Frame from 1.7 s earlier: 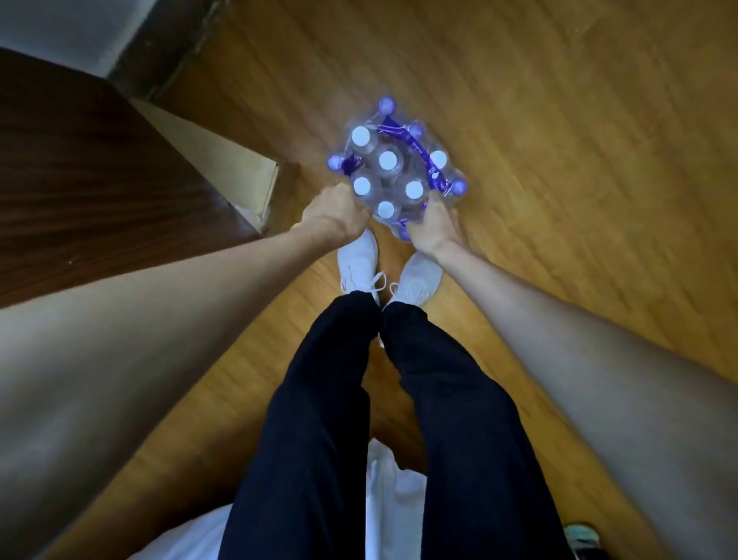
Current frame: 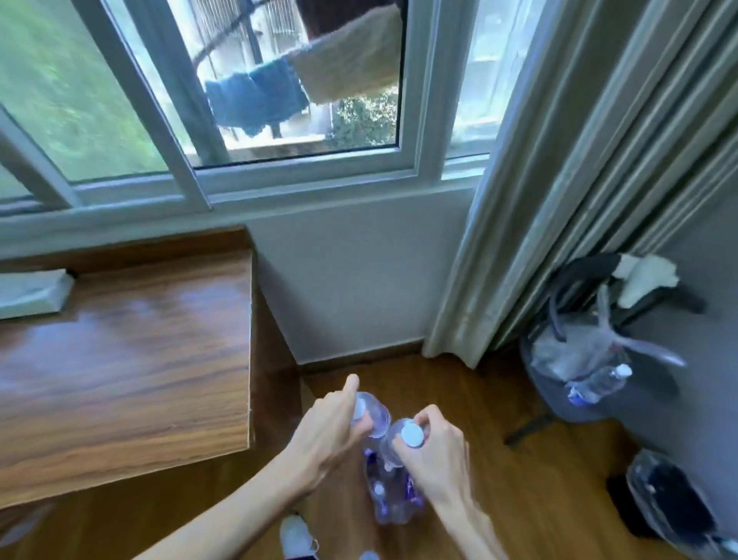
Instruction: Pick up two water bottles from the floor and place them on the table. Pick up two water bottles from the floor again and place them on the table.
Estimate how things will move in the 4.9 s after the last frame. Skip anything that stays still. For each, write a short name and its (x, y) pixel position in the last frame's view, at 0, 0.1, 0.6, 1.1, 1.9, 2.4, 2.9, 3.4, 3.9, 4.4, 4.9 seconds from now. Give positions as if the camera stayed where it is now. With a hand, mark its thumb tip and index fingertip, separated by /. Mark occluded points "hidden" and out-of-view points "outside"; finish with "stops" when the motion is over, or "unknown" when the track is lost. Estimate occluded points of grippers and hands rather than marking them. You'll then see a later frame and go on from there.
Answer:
clear water bottle with white cap and blue label: (370, 416) (361, 415) (191, 453) outside outside outside outside outside outside outside hidden
clear water bottle with white cap and blue label: (401, 443) (395, 441) (242, 441) outside outside outside outside outside outside outside hidden
left hand: (367, 410)/(354, 388) (358, 408)/(343, 389) (174, 415)/(141, 411) outside outside outside outside outside outside outside (113, 397)/(147, 367)
right hand: (394, 435)/(412, 430) (380, 432)/(407, 426) (200, 427)/(232, 405) outside outside outside outside outside outside outside/(18, 359) (137, 416)/(188, 401)

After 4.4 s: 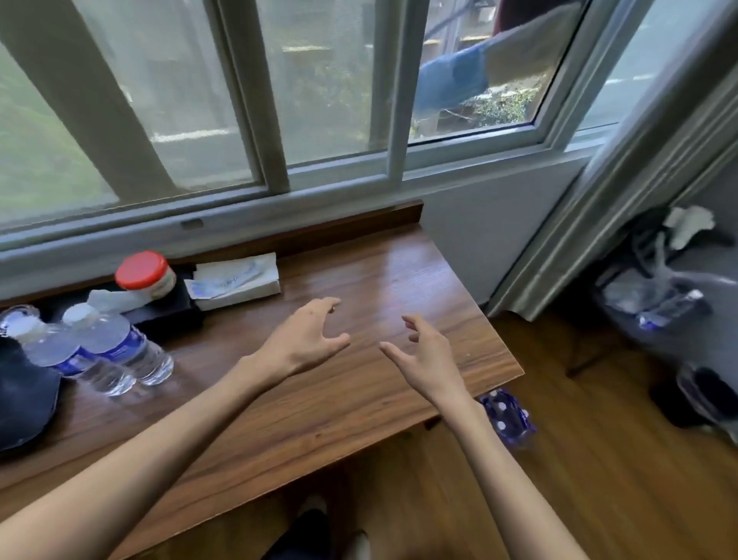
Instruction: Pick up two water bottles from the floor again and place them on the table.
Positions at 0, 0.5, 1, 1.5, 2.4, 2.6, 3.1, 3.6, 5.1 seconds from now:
clear water bottle with white cap and blue label: hidden hidden hidden (506, 406) (506, 406) (502, 409) (523, 394) (607, 350) (329, 416)
clear water bottle with white cap and blue label: hidden hidden hidden (578, 380) (506, 418) (505, 423) (526, 407) (620, 368) (356, 383)
left hand: (350, 334)/(339, 297) (454, 339)/(445, 318) (529, 330)/(518, 318) (560, 368)/(544, 363) (508, 406)/(499, 397) (504, 411)/(499, 398) (522, 396)/(518, 386) (602, 352)/(596, 344) (318, 364)/(290, 391)
right hand: (380, 341)/(404, 312) (469, 353)/(486, 340) (537, 356)/(548, 351) (578, 383)/(583, 384) (502, 411)/(506, 417) (498, 418)/(506, 419) (524, 408)/(533, 406) (618, 369)/(625, 364) (331, 362)/(350, 344)

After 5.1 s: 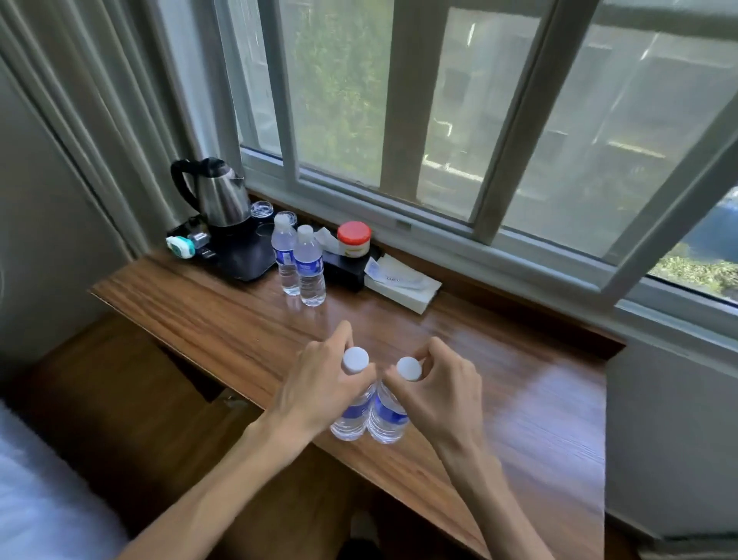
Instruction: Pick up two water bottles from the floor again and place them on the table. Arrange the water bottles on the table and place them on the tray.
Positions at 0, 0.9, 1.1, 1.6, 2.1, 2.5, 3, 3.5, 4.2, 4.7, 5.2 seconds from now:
clear water bottle with white cap and blue label: (353, 398) (250, 245) (249, 239) (249, 232) (256, 247) (267, 262) (236, 251) (216, 196) (239, 198) stops
clear water bottle with white cap and blue label: (393, 403) (272, 250) (269, 242) (266, 242) (277, 253) (290, 274) (258, 256) (234, 200) (256, 203) stops
left hand: (379, 360)/(347, 357) (273, 248)/(252, 241) (270, 245)/(253, 235) (273, 241)/(257, 230) (265, 272)/(266, 247) (274, 288)/(278, 265) (250, 276)/(249, 259) (228, 221)/(225, 209) (253, 224)/(242, 215) (236, 252)/(235, 232) (287, 267)/(289, 260)
right hand: (389, 369)/(414, 372) (275, 246)/(292, 253) (272, 240)/(289, 247) (276, 241)/(290, 247) (270, 263)/(300, 259) (275, 294)/(306, 276) (248, 281)/(265, 261) (224, 215)/(248, 217) (248, 216)/(268, 222) (239, 243)/(265, 239) (295, 281)/(332, 279)

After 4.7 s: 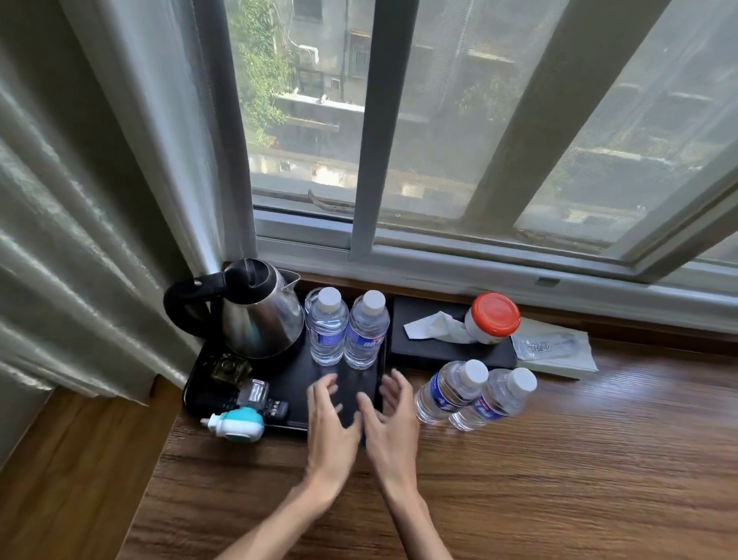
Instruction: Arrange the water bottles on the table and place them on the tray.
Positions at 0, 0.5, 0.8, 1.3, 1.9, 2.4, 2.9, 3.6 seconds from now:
clear water bottle with white cap and blue label: (449, 391) (448, 389) (448, 389) (386, 421) (323, 363) (321, 362) stops
clear water bottle with white cap and blue label: (492, 400) (492, 400) (493, 397) (441, 434) (369, 368) (365, 364) stops
left hand: (359, 412)/(335, 378) (477, 424)/(448, 396) (477, 411)/(448, 377) (412, 445)/(388, 414) (354, 388)/(324, 360) (342, 382)/(314, 360) (339, 379)/(313, 356) (347, 391)/(299, 343)
right hand: (362, 399)/(389, 372) (476, 427)/(517, 402) (464, 413)/(489, 387) (413, 455)/(433, 420) (339, 381)/(368, 358) (337, 375)/(368, 357) (337, 377)/(368, 358) (337, 390)/(390, 356)

